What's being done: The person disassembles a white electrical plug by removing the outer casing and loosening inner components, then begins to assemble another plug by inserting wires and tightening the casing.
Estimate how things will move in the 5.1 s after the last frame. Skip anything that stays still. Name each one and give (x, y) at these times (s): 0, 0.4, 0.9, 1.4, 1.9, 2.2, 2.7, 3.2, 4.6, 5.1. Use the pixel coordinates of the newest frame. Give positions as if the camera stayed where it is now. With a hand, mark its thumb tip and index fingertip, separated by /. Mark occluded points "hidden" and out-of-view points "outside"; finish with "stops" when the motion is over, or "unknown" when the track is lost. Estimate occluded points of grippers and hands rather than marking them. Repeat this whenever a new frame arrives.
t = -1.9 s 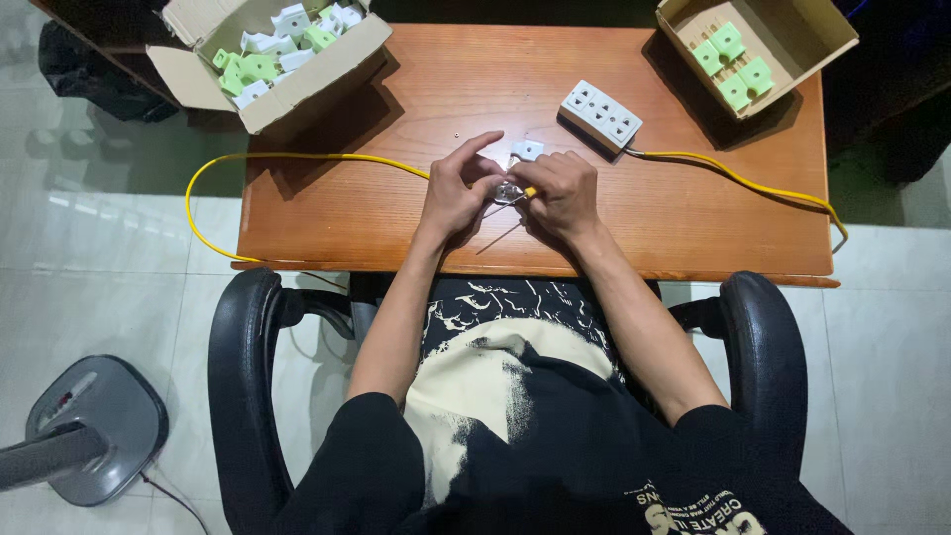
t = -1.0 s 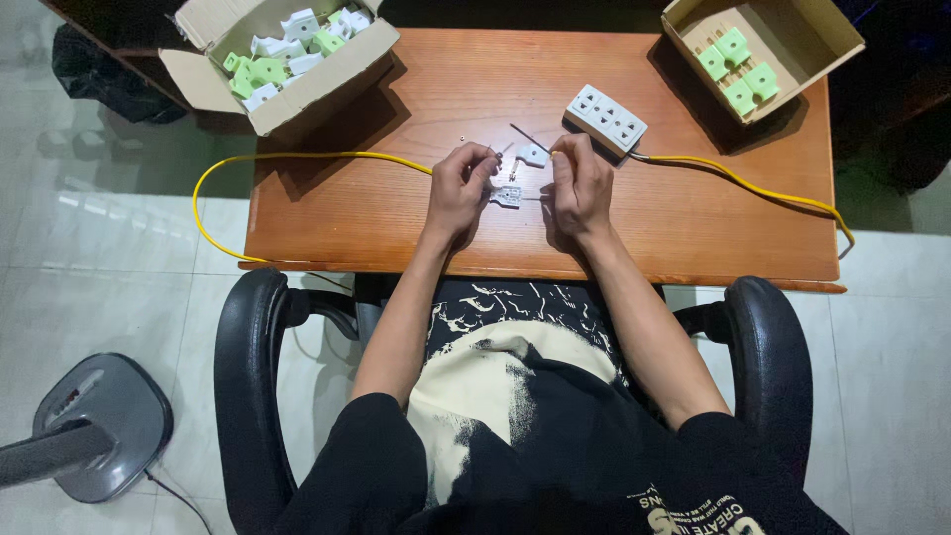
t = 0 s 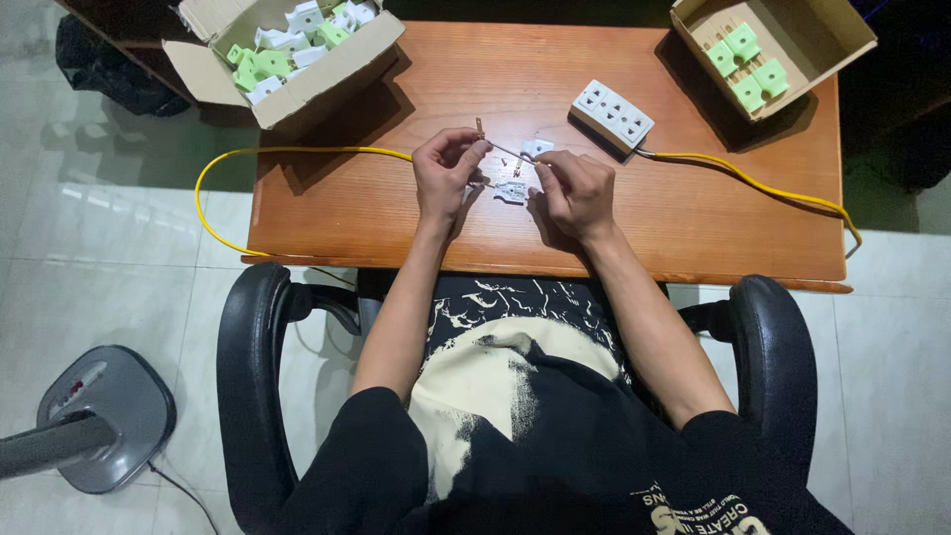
yellow and red screwdriver: (535, 162) (538, 163) (549, 160) (556, 165) (555, 161) (556, 157) (558, 159) (560, 151) (567, 142) (567, 141)
brass plug pin: (480, 128) (482, 132) (493, 138) (490, 146) (492, 155) (492, 153) (494, 153) (494, 152) hidden hidden
left hand: (492, 141)/(483, 131) (493, 144)/(482, 134) (501, 150)/(494, 139) (500, 153)/(494, 141) (495, 156)/(494, 149) (493, 152)/(491, 146) (497, 152)/(495, 146) (496, 153)/(493, 146) (510, 167)/(509, 158) (511, 168)/(509, 146)
right hand: (536, 163)/(533, 160) (540, 163)/(536, 159) (544, 158)/(542, 153) (553, 157)/(560, 144) (554, 154)/(556, 142) (560, 157)/(562, 131) (569, 143)/(556, 141) (560, 155)/(567, 118) (533, 160)/(523, 144) (541, 161)/(547, 166)

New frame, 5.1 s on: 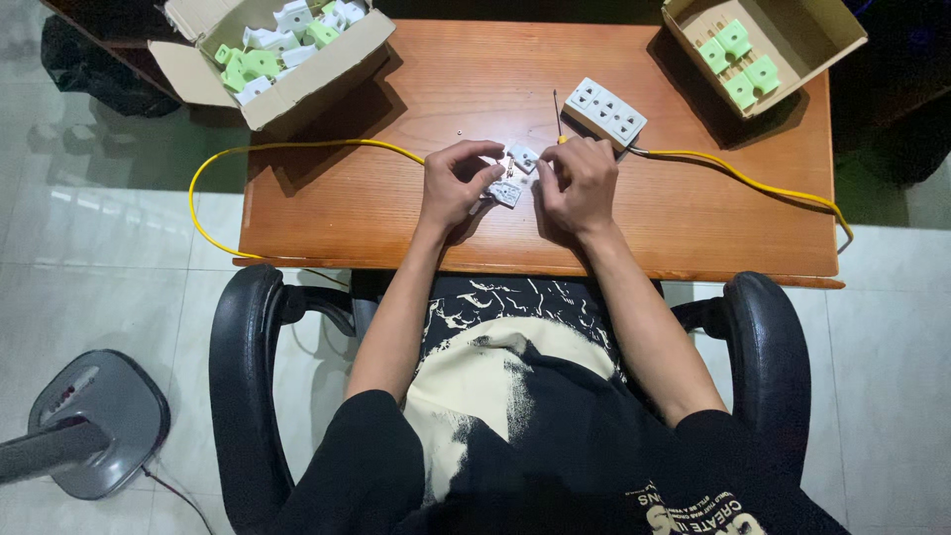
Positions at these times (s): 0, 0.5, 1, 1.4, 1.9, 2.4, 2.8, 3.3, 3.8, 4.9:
left hand: (506, 166)/(504, 144) (505, 165)/(505, 141) (510, 174)/(508, 143) (506, 173)/(503, 134) (506, 172)/(493, 133) (506, 172)/(487, 130) (503, 171)/(483, 131) (505, 172)/(484, 130) (508, 177)/(489, 136) (508, 183)/(488, 138)
right hand: (536, 159)/(542, 164) (501, 184)/(506, 166) (516, 162)/(521, 164) (504, 174)/(510, 157) (505, 172)/(513, 165) (507, 168)/(513, 168) (531, 155)/(536, 168) (508, 167)/(515, 167) (520, 160)/(536, 180) (508, 171)/(513, 169)

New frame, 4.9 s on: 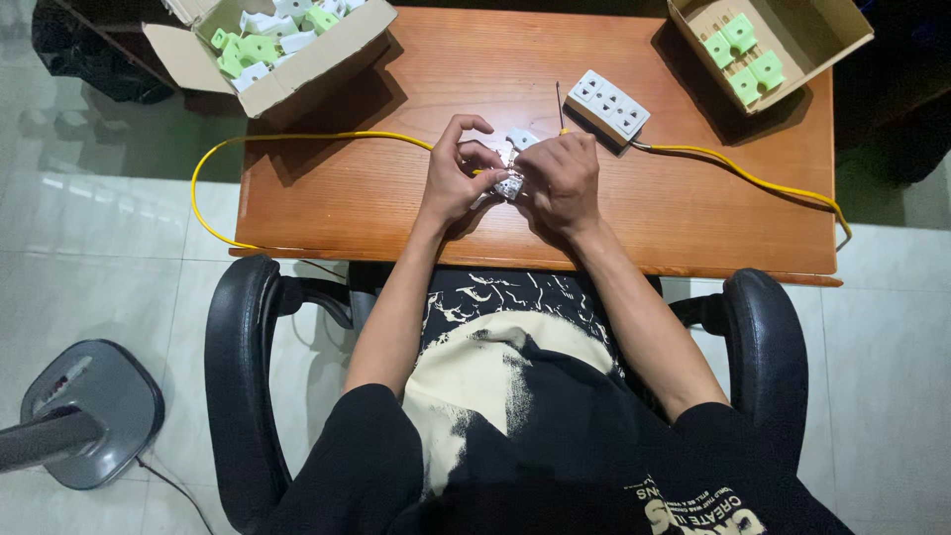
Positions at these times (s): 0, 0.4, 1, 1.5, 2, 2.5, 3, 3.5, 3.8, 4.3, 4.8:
yellow and red screwdriver: (563, 131) (565, 133) (565, 124) (563, 130) (563, 130) (562, 130) (563, 138) (553, 144) stops
yellow cable: (321, 135) (322, 134) (292, 124) stops
brass plug pin: hidden hidden hidden (526, 166) (521, 170) (521, 167) (508, 141) (498, 127) (493, 123) stops
left hand: (510, 176)/(490, 131) (514, 169)/(495, 133) (460, 88)/(454, 84) (444, 106)/(445, 88) (508, 174)/(515, 155) (523, 172)/(525, 167) (508, 146)/(495, 140) (495, 127)/(487, 124) (492, 126)/(486, 119) (495, 132)/(488, 121) (493, 131)/(492, 126)
right hand: (510, 164)/(515, 162) (532, 157)/(543, 175) (536, 147)/(546, 163) (526, 177)/(526, 164) (525, 170)/(531, 166) (523, 162)/(528, 165) (560, 153)/(565, 123) (568, 136)/(549, 137) (557, 139)/(542, 139) (566, 138)/(546, 139) (567, 139)/(546, 141)

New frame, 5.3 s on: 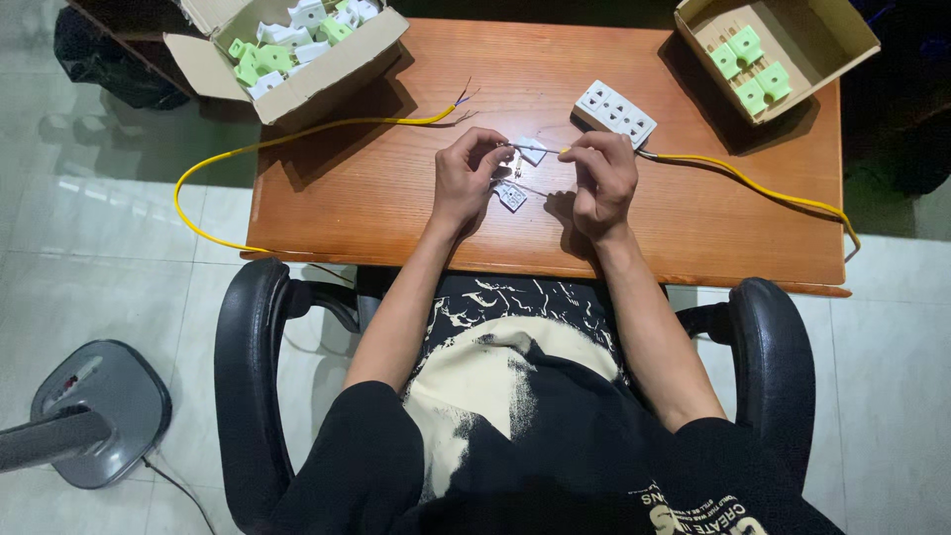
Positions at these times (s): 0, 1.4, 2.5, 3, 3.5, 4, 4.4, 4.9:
yellow and red screwdriver: (565, 153) (573, 151) (573, 157) (574, 156) (576, 157) (555, 179) (538, 205) (540, 204)
brass plug pin: (508, 146) (512, 155) (511, 157) (512, 158) (515, 158) (521, 173) hidden hidden
left hand: (510, 147)/(506, 141) (512, 161)/(511, 152) (513, 163)/(513, 151) (516, 165)/(514, 153) (517, 165)/(515, 152) (521, 179)/(520, 165) (526, 187)/(524, 165) (512, 211)/(509, 193)
right hand: (582, 165)/(557, 156) (574, 139)/(593, 129) (585, 136)/(585, 122) (570, 145)/(584, 123) (587, 140)/(595, 129) (531, 183)/(536, 166) (531, 197)/(536, 194) (545, 204)/(535, 197)

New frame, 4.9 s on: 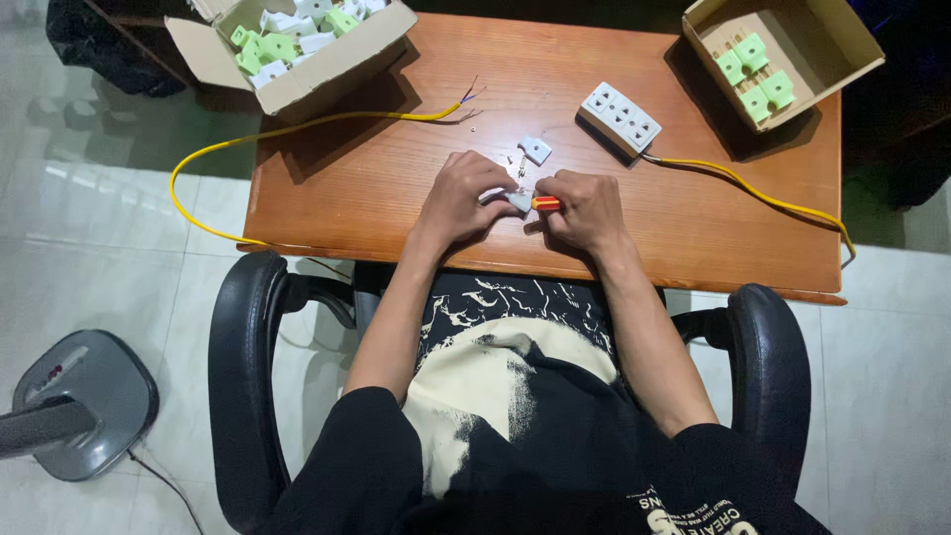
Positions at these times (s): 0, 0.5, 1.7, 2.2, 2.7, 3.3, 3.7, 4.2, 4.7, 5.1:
yellow and red screwdriver: (544, 204) (547, 202) (541, 197) (555, 197) (595, 197) (630, 185) (629, 178) (588, 168) (579, 164) (585, 158)
brass plug pin: (523, 168) (523, 168) (523, 168) hidden hidden hidden (524, 143) (518, 148) (511, 146) (518, 149)
left hand: (516, 210)/(514, 192) (517, 200)/(509, 187) (518, 199)/(529, 179) (517, 192)/(527, 172) (521, 161)/(528, 151) (517, 155)/(517, 158) (520, 141)/(526, 119) (513, 148)/(522, 133) (519, 155)/(521, 139) (522, 162)/(523, 141)
right hand: (549, 204)/(539, 197) (551, 201)/(544, 196) (538, 200)/(534, 186) (551, 179)/(548, 164) (578, 168)/(579, 142) (592, 154)/(613, 161) (603, 156)/(591, 146) (565, 167)/(582, 161) (573, 159)/(586, 151) (594, 147)/(601, 147)

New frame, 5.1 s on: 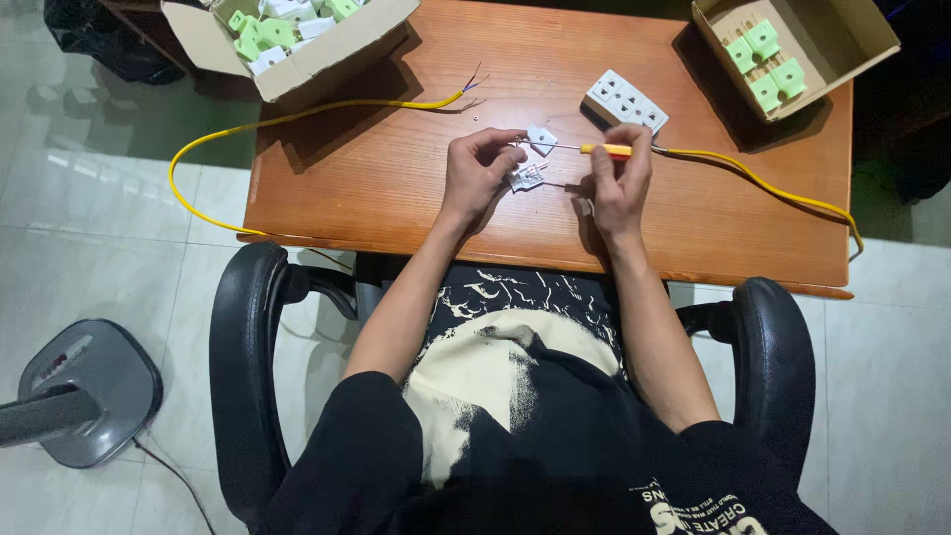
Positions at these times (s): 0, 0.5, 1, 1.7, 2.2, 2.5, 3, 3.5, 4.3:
brass plug pin: (520, 140) (522, 145) (525, 146) (528, 147) (529, 148) (529, 147) (521, 144) (539, 174) (541, 170)
left hand: (524, 152)/(526, 131) (527, 154)/(528, 133) (531, 159)/(532, 139) (531, 159)/(531, 140) (533, 162)/(532, 141) (533, 160)/(532, 141) (526, 150)/(521, 134) (540, 180)/(537, 166) (529, 201)/(530, 163)
right hand: (598, 138)/(605, 138) (585, 147)/(610, 133) (608, 141)/(605, 133) (603, 138)/(607, 122) (604, 139)/(611, 123) (599, 142)/(610, 121) (586, 154)/(571, 151) (534, 183)/(537, 167) (550, 171)/(547, 176)

